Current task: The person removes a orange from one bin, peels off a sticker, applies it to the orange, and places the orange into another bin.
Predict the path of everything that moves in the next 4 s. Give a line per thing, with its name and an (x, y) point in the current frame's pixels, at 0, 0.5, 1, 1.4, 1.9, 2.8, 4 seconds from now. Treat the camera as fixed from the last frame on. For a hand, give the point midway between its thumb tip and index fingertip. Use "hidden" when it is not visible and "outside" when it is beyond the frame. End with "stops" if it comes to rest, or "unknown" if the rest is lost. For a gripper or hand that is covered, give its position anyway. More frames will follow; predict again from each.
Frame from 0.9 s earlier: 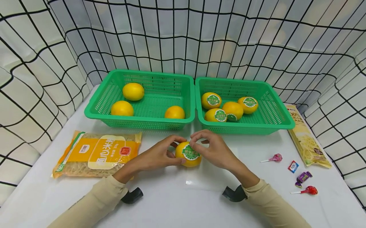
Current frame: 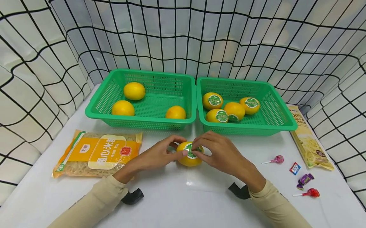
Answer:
orange with green sticker: (189, 155) (189, 155) (188, 155) (189, 154) (189, 154) (194, 154) (231, 93)
left hand: (180, 147) (179, 144) (181, 146) (181, 148) (180, 148) (180, 143) (201, 127)
right hand: (187, 152) (191, 152) (185, 151) (182, 152) (182, 150) (184, 153) (219, 92)

